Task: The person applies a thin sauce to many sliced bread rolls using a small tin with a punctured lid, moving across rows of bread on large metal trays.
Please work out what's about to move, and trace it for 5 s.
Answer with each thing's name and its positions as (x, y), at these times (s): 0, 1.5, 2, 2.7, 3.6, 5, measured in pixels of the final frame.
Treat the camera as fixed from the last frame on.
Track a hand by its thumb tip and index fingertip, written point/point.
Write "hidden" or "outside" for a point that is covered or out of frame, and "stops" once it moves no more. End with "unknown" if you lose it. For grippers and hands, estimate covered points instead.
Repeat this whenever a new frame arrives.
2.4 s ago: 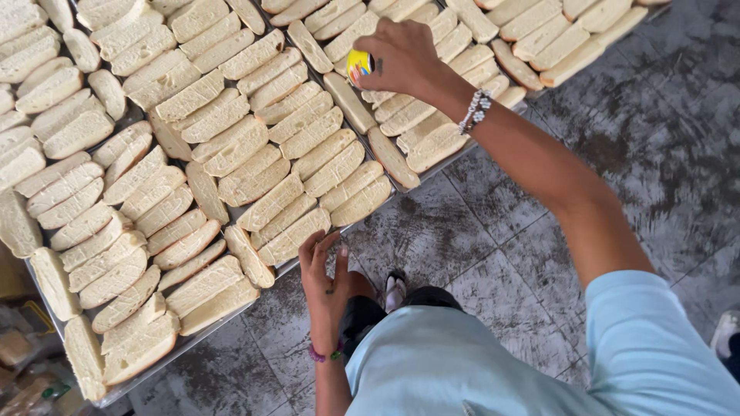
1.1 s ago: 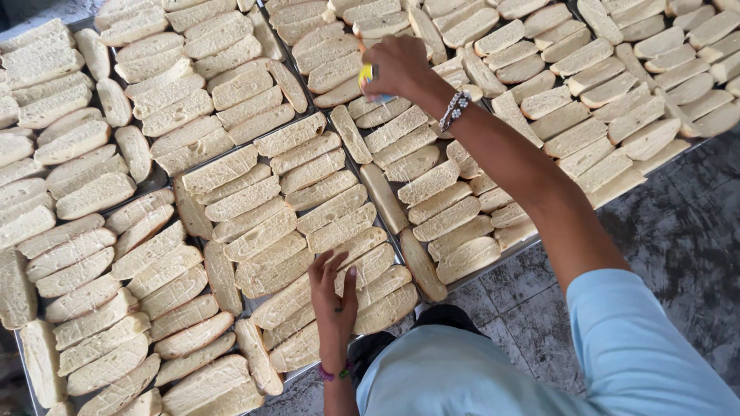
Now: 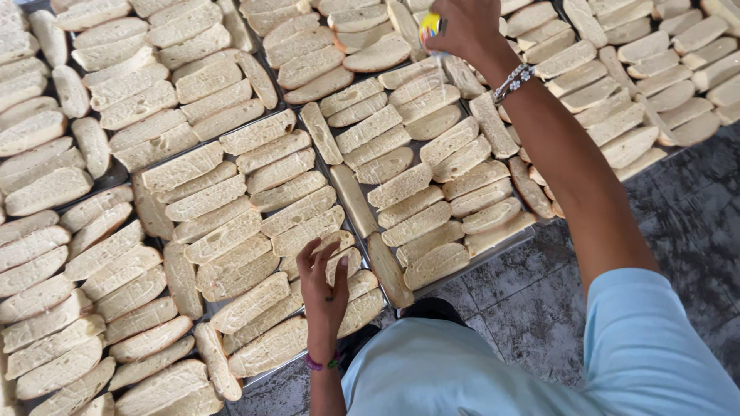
small yellow and blue tin can: (435, 32) (396, 93) (430, 126) (443, 161) (499, 144) (491, 72)
left hand: (343, 259)/(338, 243) (421, 291)/(412, 276) (418, 289)/(410, 273) (417, 310)/(411, 293) (471, 284)/(464, 267) (452, 220)/(448, 203)
right hand: (430, 53)/(435, 24) (393, 106)/(391, 73) (418, 126)/(418, 99) (435, 166)/(436, 141) (496, 155)/(495, 130) (482, 74)/(486, 48)

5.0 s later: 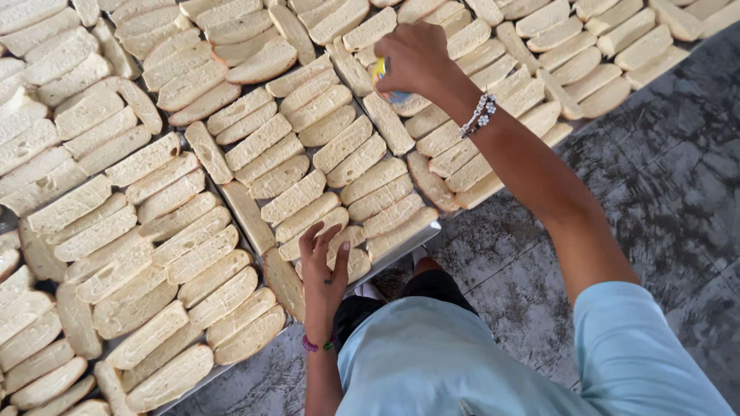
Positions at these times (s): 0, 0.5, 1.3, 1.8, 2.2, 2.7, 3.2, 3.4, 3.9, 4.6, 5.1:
small yellow and blue tin can: (388, 79) (350, 18) (359, 3) outside (418, 1) (415, 9) (412, 24) (406, 30) (402, 14) (427, 55) (457, 8)
left hand: (344, 245)/(339, 227) (337, 217)/(330, 202) (340, 199)/(331, 186) (337, 210)/(328, 197) (346, 210)/(337, 197) (369, 211)/(357, 197) (390, 214)/(378, 201) (397, 214)/(385, 201) (394, 216)/(383, 201) (416, 207)/(405, 192) (415, 211)/(405, 195)
right hand: (378, 82)/(379, 54) (353, 35)/(351, 4) (348, 6)/outside outside (403, 5)/outside (416, 26)/outside (401, 28)/outside (394, 34)/(387, 5) (402, 32)/(400, 2) (417, 57)/(411, 25) (452, 19)/outside

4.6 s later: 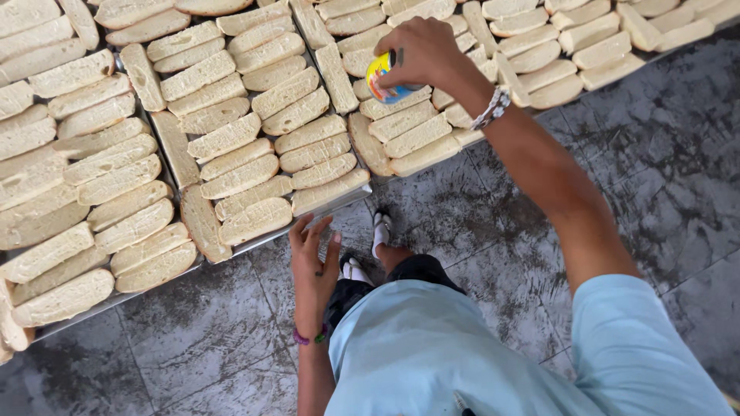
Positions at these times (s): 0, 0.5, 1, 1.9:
small yellow and blue tin can: (391, 77) (433, 37) (449, 49) (406, 95)
right hand: (379, 77)/(382, 42) (425, 48)/(435, 17) (440, 52)/(448, 19) (400, 109)/(405, 76)

